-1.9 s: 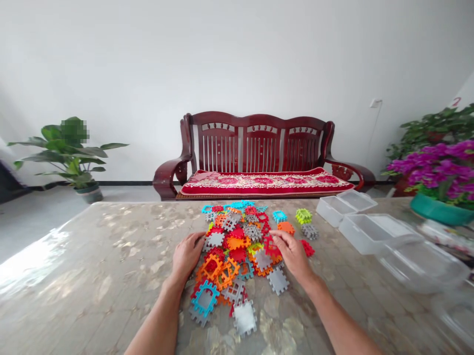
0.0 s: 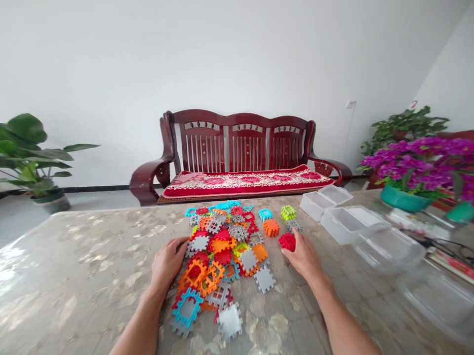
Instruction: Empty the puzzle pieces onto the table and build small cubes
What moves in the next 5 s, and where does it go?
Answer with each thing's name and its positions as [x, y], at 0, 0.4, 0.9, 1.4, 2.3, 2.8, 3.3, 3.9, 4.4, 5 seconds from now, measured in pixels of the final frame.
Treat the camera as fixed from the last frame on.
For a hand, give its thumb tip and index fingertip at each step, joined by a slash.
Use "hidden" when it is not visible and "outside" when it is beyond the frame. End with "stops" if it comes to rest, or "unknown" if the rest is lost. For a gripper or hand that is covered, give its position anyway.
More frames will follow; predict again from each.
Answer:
red square puzzle piece: [223, 257] [223, 257] [223, 257] [223, 257] [232, 252] [275, 244] [274, 250] [272, 248] [267, 252] [288, 238]
solid gray puzzle piece: [248, 260] [248, 260] [249, 260] [252, 247] stops
right hand: [286, 248]/[291, 229] [285, 246]/[291, 229] [250, 268]/[247, 241] [260, 249]/[252, 235] [242, 261]/[233, 256] [274, 242]/[270, 238] [277, 256]/[269, 241] [272, 252]/[265, 238] [271, 258]/[263, 240] [287, 239]/[293, 230]

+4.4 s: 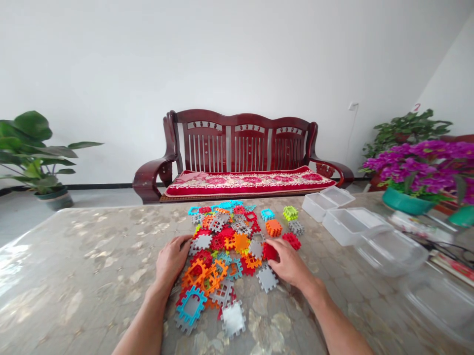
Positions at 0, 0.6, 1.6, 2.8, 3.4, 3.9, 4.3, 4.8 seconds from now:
red square puzzle piece: [270, 251] [290, 238] stops
right hand: [274, 258]/[265, 240] [289, 239]/[295, 230] [288, 240]/[293, 231] [291, 248]/[286, 228] [285, 244]/[285, 232] [270, 253]/[267, 246] [252, 268]/[247, 245] [239, 309]/[238, 279]

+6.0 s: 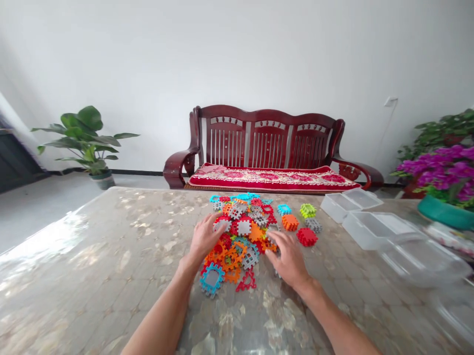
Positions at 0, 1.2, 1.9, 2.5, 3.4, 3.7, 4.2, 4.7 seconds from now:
red frame puzzle piece: [267, 209] [267, 208] [264, 206] [263, 217] [263, 236] [275, 227] [280, 229] [279, 231]
left hand: [224, 225]/[224, 215] [205, 224]/[206, 220] [203, 228]/[206, 225] stops
right hand: [269, 250]/[267, 233] [271, 212]/[267, 213] [268, 210]/[267, 213] [270, 212]/[266, 214] [266, 240]/[258, 232] [279, 229]/[274, 225] [285, 236]/[281, 232] [280, 235]/[279, 235]

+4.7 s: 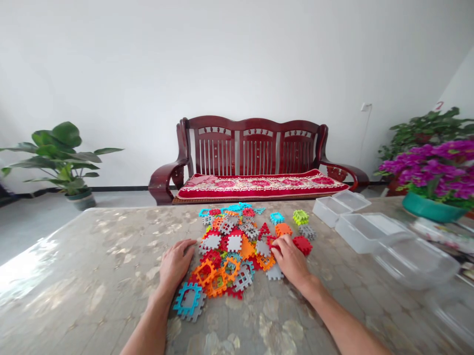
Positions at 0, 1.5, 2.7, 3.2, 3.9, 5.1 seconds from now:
red frame puzzle piece: [273, 243] [302, 241] stops
left hand: [192, 247]/[196, 243] [192, 246]/[196, 243] [191, 248]/[195, 242] [193, 244]/[195, 239] [190, 241]/[193, 236] [191, 239]/[193, 233]
right hand: [275, 247]/[273, 247] [301, 247]/[307, 236] [238, 201]/[239, 198] [233, 212]/[234, 215] [205, 214]/[206, 211] [257, 232]/[255, 224]

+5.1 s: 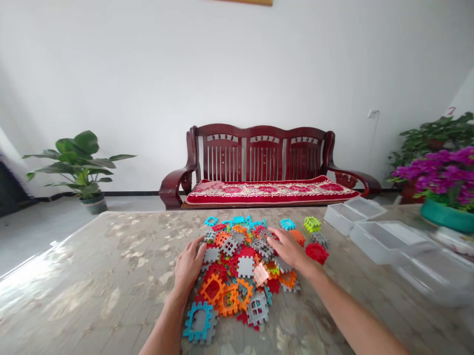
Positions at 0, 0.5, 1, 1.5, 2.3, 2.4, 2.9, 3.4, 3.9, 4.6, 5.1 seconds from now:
solid gray puzzle piece: [282, 263] [279, 262] [281, 263] [282, 262] [282, 259] [283, 260] [282, 257] [293, 243] [324, 234] [321, 235] [321, 237]
right hand: [269, 238]/[266, 230] [279, 269]/[275, 251] [283, 266]/[277, 255] [281, 268]/[276, 252] [280, 262]/[277, 249] [281, 262]/[278, 249] [282, 263]/[282, 246] [295, 250]/[299, 234] [321, 236]/[328, 226] [323, 235]/[327, 229] [326, 232]/[326, 227]

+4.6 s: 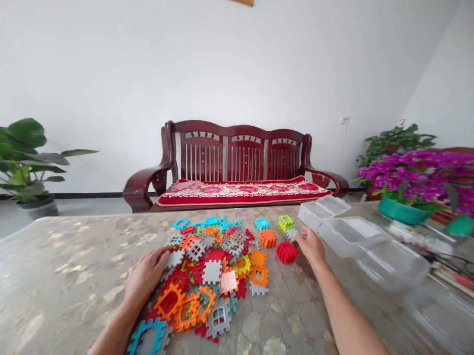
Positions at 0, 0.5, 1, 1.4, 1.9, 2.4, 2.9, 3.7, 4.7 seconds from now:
gray window puzzle piece: [232, 246] [232, 246] [232, 246] [231, 245] [238, 239] [239, 239] [240, 239] [240, 238] [292, 232]
right hand: [295, 234]/[299, 228] [297, 230]/[298, 225] [241, 249]/[238, 238] [226, 251]/[231, 242] [243, 236]/[243, 247] [243, 241]/[243, 235] [240, 242]/[242, 236] [242, 244]/[244, 236] [296, 233]/[301, 227]

